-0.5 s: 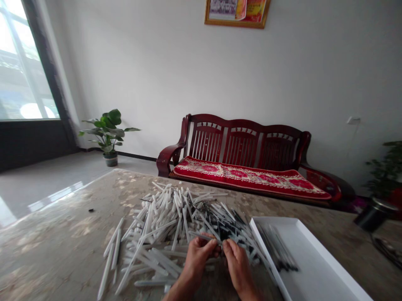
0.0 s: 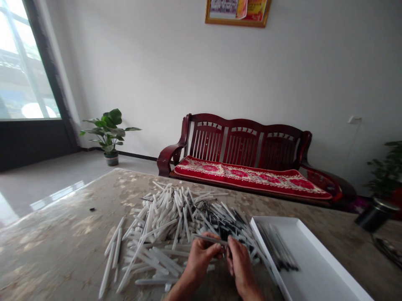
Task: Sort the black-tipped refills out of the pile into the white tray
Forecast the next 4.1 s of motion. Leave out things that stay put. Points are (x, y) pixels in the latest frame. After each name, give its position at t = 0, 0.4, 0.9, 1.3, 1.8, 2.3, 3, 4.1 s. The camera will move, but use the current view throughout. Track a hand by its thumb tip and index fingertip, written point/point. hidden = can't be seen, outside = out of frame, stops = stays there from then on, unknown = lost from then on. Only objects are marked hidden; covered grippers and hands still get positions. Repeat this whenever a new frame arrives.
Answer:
translucent white pen barrel: (210, 239) (212, 268) (194, 224) (196, 225) (206, 231) (211, 233) (214, 233) (227, 236)
left hand: (222, 244)/(219, 243) (223, 247)/(226, 271) (202, 223)/(198, 225) (201, 224)/(199, 225) (208, 230)/(205, 230) (212, 234)/(210, 234) (214, 235)/(212, 237) (224, 244)/(221, 241)
right hand: (229, 235)/(228, 257) (230, 237)/(234, 255) (223, 253)/(217, 254) (217, 259)/(213, 264) (227, 243)/(224, 241) (226, 245)/(222, 243) (224, 243)/(224, 252) (235, 231)/(232, 230)

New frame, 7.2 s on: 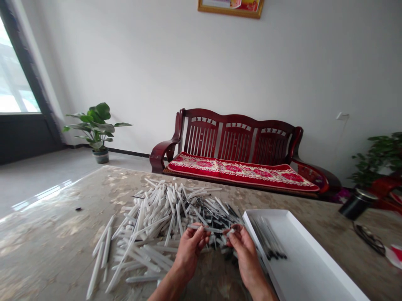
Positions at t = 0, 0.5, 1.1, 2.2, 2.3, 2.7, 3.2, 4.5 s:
translucent white pen barrel: (208, 229) (210, 230) (211, 233) (238, 223) (247, 221) (277, 236) (278, 234) hidden
left hand: (205, 227)/(201, 228) (206, 228)/(202, 230) (209, 231)/(203, 234) (212, 234)/(208, 233) (211, 232)/(208, 232) (210, 232)/(206, 231) (207, 230)/(205, 231) (216, 261)/(223, 261)
right hand: (230, 231)/(231, 228) (228, 233)/(229, 232) (225, 236)/(223, 233) (250, 219)/(245, 220) (260, 216)/(257, 217) (270, 221)/(275, 229) (274, 223)/(274, 226) (275, 230)/(274, 228)

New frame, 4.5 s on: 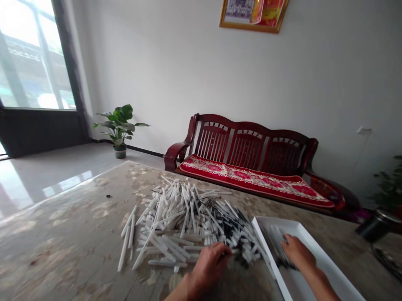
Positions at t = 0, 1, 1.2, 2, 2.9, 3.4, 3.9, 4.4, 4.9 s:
translucent white pen barrel: hidden (211, 226) (210, 226) (204, 217) (208, 217) stops
left hand: (227, 259)/(233, 260) (208, 231)/(214, 221) (209, 226)/(213, 224) (205, 213)/(203, 216) (210, 215)/(207, 218) stops
right hand: (284, 240)/(283, 239) (220, 231)/(221, 235) (225, 226)/(219, 230) (230, 229)/(224, 227) (237, 221)/(232, 221) (225, 228)/(220, 225) (223, 230)/(216, 230) (227, 221)/(225, 220) (226, 222)/(226, 220)

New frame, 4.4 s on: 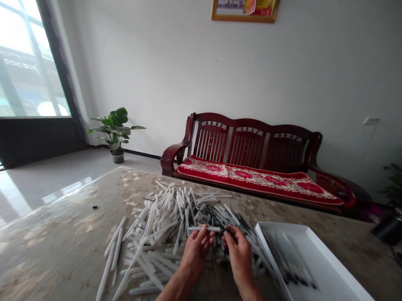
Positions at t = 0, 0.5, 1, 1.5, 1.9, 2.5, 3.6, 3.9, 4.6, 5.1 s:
translucent white pen barrel: (205, 228) (205, 229) (207, 229) (209, 232) (210, 232) (210, 233) (214, 250) (205, 228) stops
left hand: (205, 228)/(204, 228) (207, 228)/(204, 228) (210, 227)/(206, 228) (212, 231)/(209, 231) (212, 231)/(210, 231) (213, 232)/(211, 233) (214, 235)/(218, 247) (207, 227)/(208, 225) stops
right hand: (225, 231)/(224, 228) (225, 232)/(225, 230) (225, 234)/(223, 233) (228, 232)/(225, 244) (228, 233)/(225, 246) (228, 232)/(226, 248) (223, 236)/(221, 241) (228, 250)/(220, 244) (230, 250)/(223, 248) (227, 238)/(220, 234)

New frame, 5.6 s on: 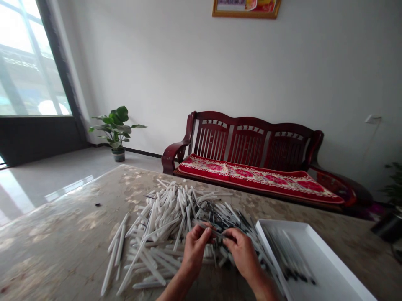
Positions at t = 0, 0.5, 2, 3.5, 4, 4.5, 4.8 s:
translucent white pen barrel: (210, 230) (227, 234) hidden hidden hidden hidden hidden
left hand: (212, 229)/(211, 229) (220, 238)/(216, 230) (210, 233)/(208, 231) (195, 225)/(197, 225) (198, 225)/(199, 223) (206, 235)/(209, 235) (217, 243)/(218, 249)
right hand: (224, 239)/(220, 238) (243, 243)/(237, 243) unknown

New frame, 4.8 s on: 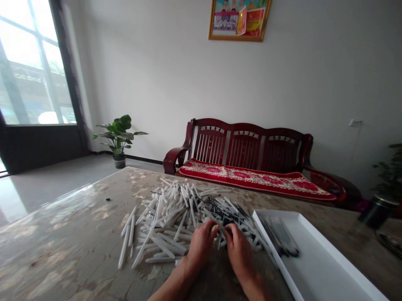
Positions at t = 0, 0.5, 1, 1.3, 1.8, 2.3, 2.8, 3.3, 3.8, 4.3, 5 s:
translucent white pen barrel: (214, 227) (202, 217) (204, 216) (205, 217) (206, 217) (215, 223) (218, 226) (208, 218) (208, 218) (213, 220) (214, 221)
left hand: (218, 226)/(219, 231) (208, 212)/(206, 217) (210, 212)/(208, 217) (209, 213)/(208, 217) (209, 214)/(209, 216) (221, 218)/(219, 224) (224, 222)/(222, 228) (215, 215)/(213, 218) (215, 215)/(212, 218) (219, 218)/(215, 221) (220, 219)/(217, 222)
right hand: (226, 228)/(224, 229) (228, 238)/(218, 239) (233, 232)/(226, 235) (238, 226)/(235, 224) (244, 225)/(239, 223) (236, 227)/(232, 224) (231, 228)/(229, 225) (230, 236)/(226, 238) (229, 235)/(224, 235) (230, 224)/(230, 223) (230, 225)/(229, 221)

